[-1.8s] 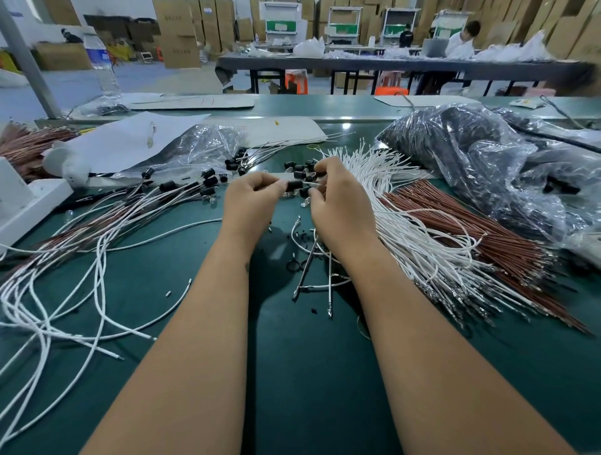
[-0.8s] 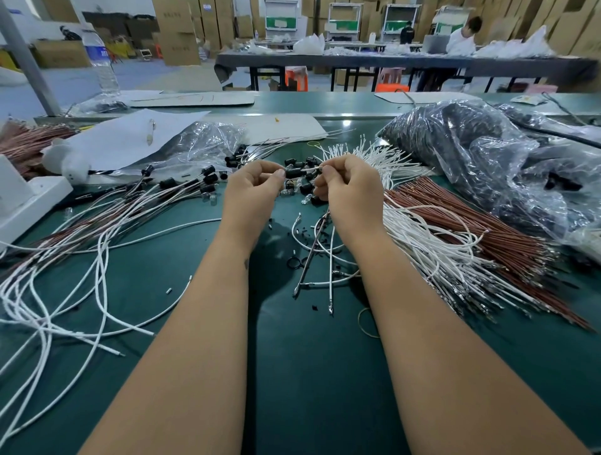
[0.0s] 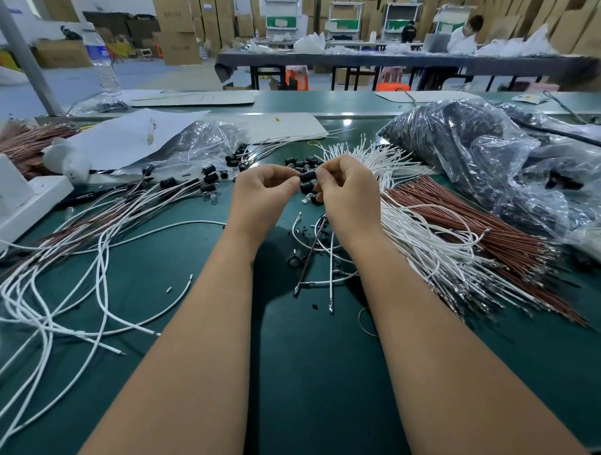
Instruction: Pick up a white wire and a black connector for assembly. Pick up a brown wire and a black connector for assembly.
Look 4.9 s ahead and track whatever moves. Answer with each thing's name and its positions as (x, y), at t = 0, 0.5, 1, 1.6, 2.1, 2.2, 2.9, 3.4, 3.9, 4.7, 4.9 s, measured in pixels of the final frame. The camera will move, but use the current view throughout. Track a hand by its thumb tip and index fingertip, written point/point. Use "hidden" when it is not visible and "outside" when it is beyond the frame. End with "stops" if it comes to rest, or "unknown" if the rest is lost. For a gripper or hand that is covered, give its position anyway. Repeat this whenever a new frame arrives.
black connector: (307, 176) (309, 176) (308, 172) (292, 171) (290, 172) (283, 163) (280, 159) (285, 164) (293, 172) (298, 180) (299, 183)
white wire: (319, 235) (319, 237) (319, 236) (318, 241) (267, 178) (257, 174) (255, 170) (266, 175) hidden hidden hidden
brown wire: (309, 257) (309, 258) (309, 258) (307, 262) (339, 269) (337, 270) (326, 248) (290, 184) (296, 186) (313, 179) (313, 183)
left hand: (297, 180)/(300, 177) (300, 182)/(301, 181) (303, 176)/(302, 173) (281, 174)/(290, 173) (278, 172)/(286, 173) (271, 164)/(278, 166) (268, 161)/(274, 162) (272, 167)/(278, 164) (281, 171)/(287, 171) (284, 176)/(292, 181) (285, 177)/(291, 183)
right hand: (318, 168)/(315, 174) (317, 168)/(315, 170) (318, 163)/(308, 168) (315, 171)/(323, 180) (319, 209)/(315, 188) (308, 197)/(306, 176) (319, 189)/(300, 167) (318, 194)/(297, 188) (308, 185)/(300, 186) (334, 175)/(314, 172) (341, 187)/(316, 176)

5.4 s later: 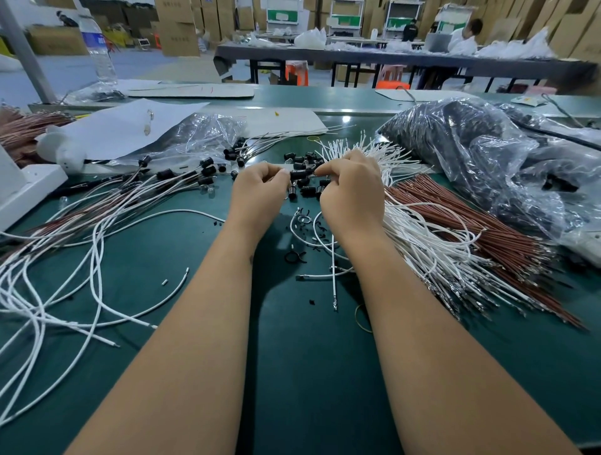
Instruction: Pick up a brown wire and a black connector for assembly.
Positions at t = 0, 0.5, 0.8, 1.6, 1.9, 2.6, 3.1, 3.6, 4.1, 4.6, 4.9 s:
black connector: (299, 174) (305, 179) (298, 173) (307, 178) (319, 178) (304, 181) (298, 174) (303, 174) (308, 179) (309, 174) (307, 173)
white wire: hidden hidden hidden (279, 177) (282, 174) (284, 181) (277, 176) (282, 179) (283, 191) stops
brown wire: (313, 174) (318, 178) (312, 170) (288, 177) (287, 178) (202, 213) (199, 213) (203, 214) (203, 223) (199, 231) (196, 232)
left hand: (284, 170)/(291, 183) (292, 171)/(299, 185) (286, 165)/(293, 180) (286, 176)/(291, 173) (241, 186)/(248, 167) (292, 184)/(299, 181) (285, 175)/(290, 173) (292, 178)/(294, 179) (299, 187)/(300, 192) (299, 180)/(296, 190) (300, 179)/(302, 187)
right hand: (344, 183)/(320, 168) (340, 178)/(318, 167) (327, 179)/(313, 158) (312, 179)/(305, 175) (333, 186)/(322, 181) (308, 182)/(301, 175) (319, 165)/(313, 178) (324, 171)/(319, 167) (323, 170)/(319, 165) (322, 174)/(313, 169) (312, 176)/(308, 169)

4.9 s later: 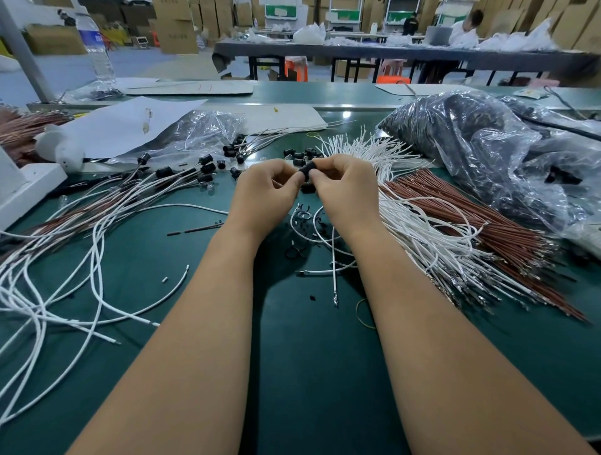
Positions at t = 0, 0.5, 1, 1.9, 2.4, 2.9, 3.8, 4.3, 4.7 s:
black connector: (307, 169) (309, 170) (247, 182) (278, 146) (276, 148) (305, 166) (313, 172) (311, 172) (308, 171)
white wire: (282, 184) (288, 183) (177, 268) (267, 198) (275, 193) (187, 255) (188, 260) stops
brown wire: (195, 230) (193, 230) (167, 263) (184, 249) (186, 250) (188, 262) stops
left hand: (300, 175)/(302, 183) (301, 186)/(310, 184) (238, 192)/(234, 190) (277, 163)/(282, 164) (278, 164)/(283, 166) (297, 176)/(302, 181) (307, 182)/(310, 183) (305, 182)/(307, 184) (302, 181)/(301, 177)
right hand: (312, 171)/(308, 165) (316, 169)/(311, 163) (302, 181)/(295, 180) (293, 182)/(301, 172) (304, 167)/(310, 196) (320, 151)/(316, 169) (330, 153)/(328, 159) (327, 154)/(329, 160) (320, 158)/(322, 164)

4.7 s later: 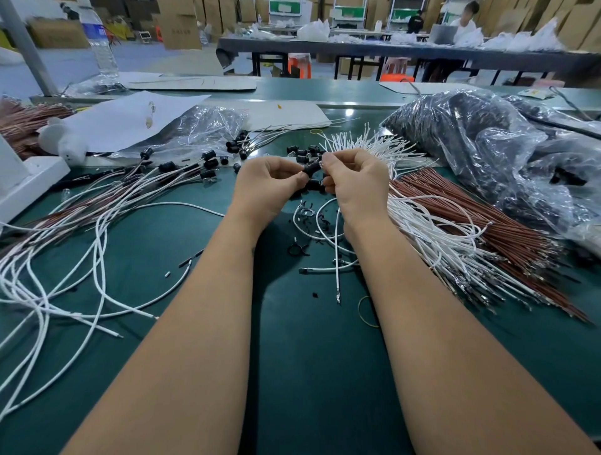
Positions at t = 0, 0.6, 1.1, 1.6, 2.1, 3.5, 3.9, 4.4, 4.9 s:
black connector: (312, 168) (312, 176) (311, 176) (314, 179) (297, 168) (305, 173) stops
white wire: (192, 259) (184, 248) (186, 247) (191, 250) (183, 264) (189, 243) (185, 243) (189, 236) (189, 240)
brown wire: (192, 258) (186, 254) (189, 251) (191, 250) (188, 257) (188, 244) stops
left hand: (305, 178)/(304, 174) (305, 187)/(306, 185) (301, 184)/(305, 179) (304, 184)/(303, 182) (287, 171)/(293, 175) (292, 172)/(296, 181) (298, 172)/(299, 181) stops
right hand: (324, 155)/(325, 161) (326, 163)/(324, 171) (323, 160)/(321, 166) (324, 165)/(319, 171) (335, 167)/(329, 158) (319, 167)/(320, 165) (318, 168)/(316, 171) stops

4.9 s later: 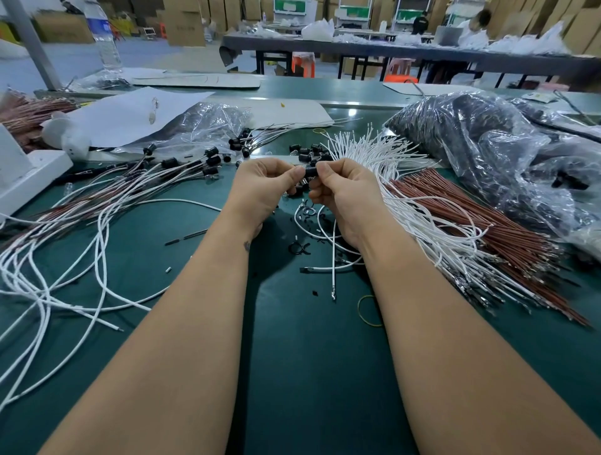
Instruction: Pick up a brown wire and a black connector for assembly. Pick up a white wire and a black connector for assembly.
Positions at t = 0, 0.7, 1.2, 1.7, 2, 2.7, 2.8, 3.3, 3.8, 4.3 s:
black connector: (311, 172) (365, 153) (256, 151) (150, 150) stops
white wire: (191, 235) (324, 164) (108, 248) (185, 211) stops
brown wire: (187, 237) (312, 165) (227, 185) (153, 204) stops
white wire: hidden hidden hidden hidden hidden (326, 140) (332, 147) (339, 170) (380, 130) (385, 171)
left hand: (304, 169)/(301, 178) (282, 183)/(282, 209) (104, 182)/(107, 184) (231, 152)/(236, 142) (294, 184)/(312, 175) (290, 151)/(301, 155) (292, 156)/(300, 160) (270, 164)/(266, 179) (279, 158)/(276, 187) (262, 166)/(277, 167)
right hand: (319, 168)/(317, 173) (375, 143)/(376, 143) (319, 171)/(314, 164) (364, 186)/(362, 185) (388, 186)/(381, 188) (397, 121)/(390, 122) (402, 130)/(399, 130) (414, 171)/(403, 188) (474, 94)/(470, 102) (520, 170)/(533, 161)

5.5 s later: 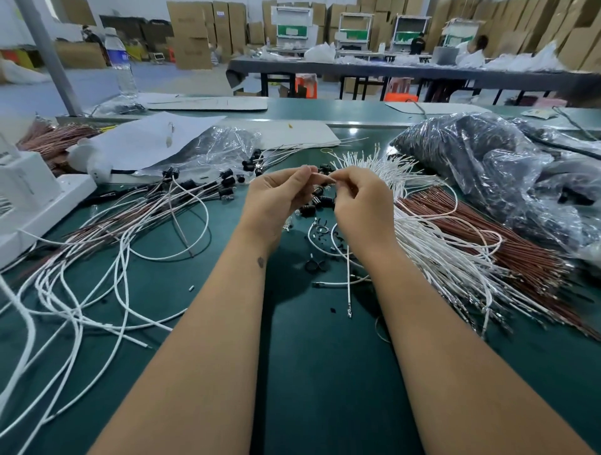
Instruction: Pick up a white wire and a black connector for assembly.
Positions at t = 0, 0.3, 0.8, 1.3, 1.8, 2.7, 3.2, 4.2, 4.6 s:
white wire: (449, 192) (456, 192) (455, 192) (456, 191) (456, 191) (456, 196) (454, 196) (261, 192) (298, 187)
brown wire: (325, 177) (325, 186) (325, 186) (324, 187) (322, 187) (331, 190) (330, 193) (327, 190) (303, 190)
black connector: (307, 210) (307, 211) (308, 186) (309, 183) (311, 184) (320, 192) (323, 189) (333, 187) (332, 193)
left hand: (307, 171)/(318, 173) (306, 213)/(313, 203) (307, 192)/(299, 172) (304, 186)/(298, 172) (308, 183)/(302, 177) (316, 196)/(315, 189) (316, 191)/(316, 190) (319, 188)/(327, 186) (254, 180)/(251, 179)
right hand: (343, 181)/(329, 177) (349, 191)/(333, 185) (335, 183)/(323, 199) (337, 185)/(331, 191) (333, 185)/(328, 187) (343, 191)/(336, 171) (325, 196)/(318, 184) (339, 182)/(336, 179) (349, 199)/(339, 188)

